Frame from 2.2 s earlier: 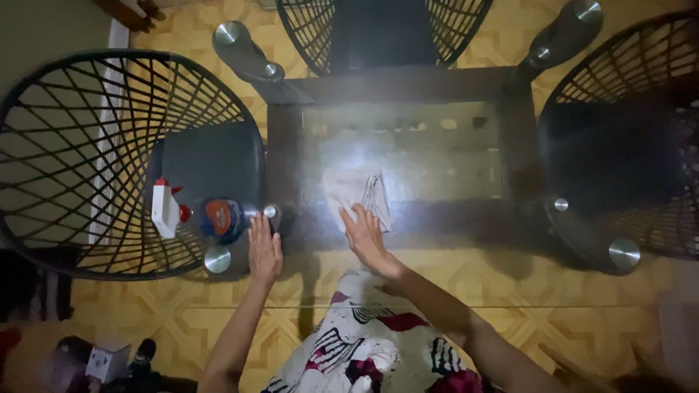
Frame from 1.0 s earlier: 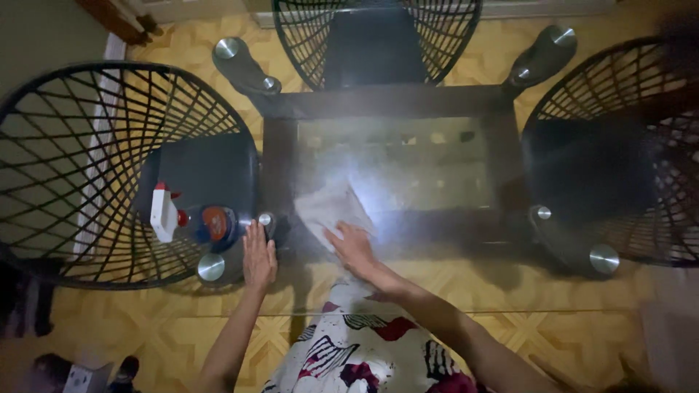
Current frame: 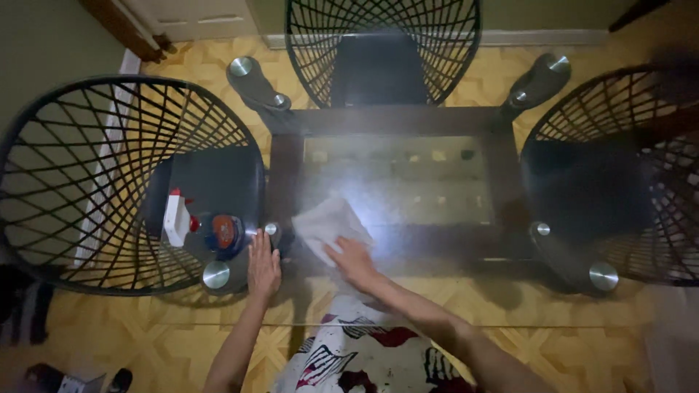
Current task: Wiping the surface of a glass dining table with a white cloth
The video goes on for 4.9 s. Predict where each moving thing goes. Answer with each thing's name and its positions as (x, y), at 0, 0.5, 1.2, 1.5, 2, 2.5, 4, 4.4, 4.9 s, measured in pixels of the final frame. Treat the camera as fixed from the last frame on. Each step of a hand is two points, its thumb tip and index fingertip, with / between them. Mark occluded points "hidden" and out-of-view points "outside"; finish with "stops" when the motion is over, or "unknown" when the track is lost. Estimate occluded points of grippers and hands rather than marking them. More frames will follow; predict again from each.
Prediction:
white cloth: (332, 229) (512, 231) (350, 252) (526, 255) (395, 231) (560, 242) (411, 199) (458, 240) (494, 229)
left hand: (277, 252)/(266, 233) (278, 251)/(266, 233) (271, 253)/(263, 233) (279, 252)/(269, 231) (281, 252)/(270, 232) (313, 239)/(298, 218) stops
right hand: (337, 261)/(325, 244) (482, 229)/(493, 231) (358, 284)/(348, 268) (500, 276)/(504, 257) (385, 260)/(382, 243) (529, 260)/(536, 242) (390, 216)/(389, 201) (434, 266)/(431, 247) (463, 234)/(464, 212)

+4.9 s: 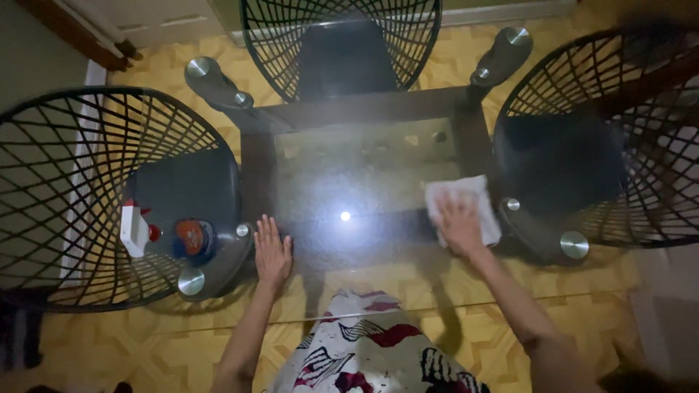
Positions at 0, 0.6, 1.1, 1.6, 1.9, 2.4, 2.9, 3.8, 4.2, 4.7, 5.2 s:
white cloth: (463, 211) (410, 188) (494, 209) (416, 169) (375, 173) (519, 167) (347, 162) (559, 184) (384, 186) (423, 218) (522, 196)
right hand: (434, 218)/(434, 196) (380, 195)/(385, 173) (468, 205)/(469, 193) (394, 169)/(395, 151) (346, 202)/(339, 180) (481, 171)/(490, 152) (335, 187)/(329, 172) (521, 190)/(529, 169) (370, 208)/(362, 194) (419, 242)/(404, 229) (495, 187)/(496, 189)

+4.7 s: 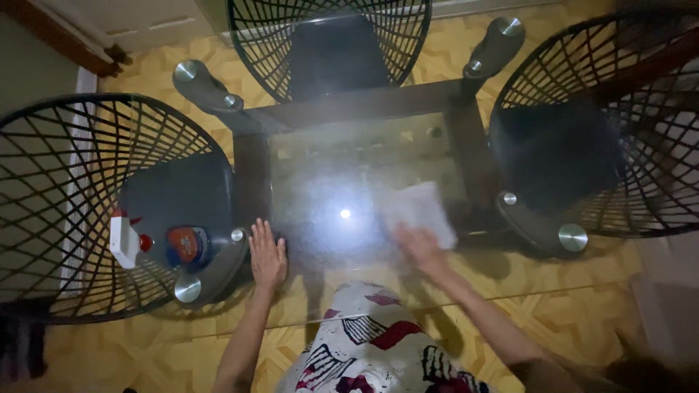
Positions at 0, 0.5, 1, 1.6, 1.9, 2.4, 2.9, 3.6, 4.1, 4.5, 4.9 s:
white cloth: (418, 216) (518, 190) (366, 228) (548, 207) (438, 189) (399, 240) (532, 187) (404, 222) (533, 191) (361, 197) (445, 201)
right hand: (415, 241)/(400, 228) (491, 182)/(492, 184) (359, 266)/(345, 244) (512, 202)/(519, 193) (414, 204)/(415, 188) (389, 272)/(374, 258) (494, 174)/(507, 168) (394, 251)/(386, 244) (505, 176)/(513, 182) (348, 222)/(338, 205) (428, 227)/(423, 209)

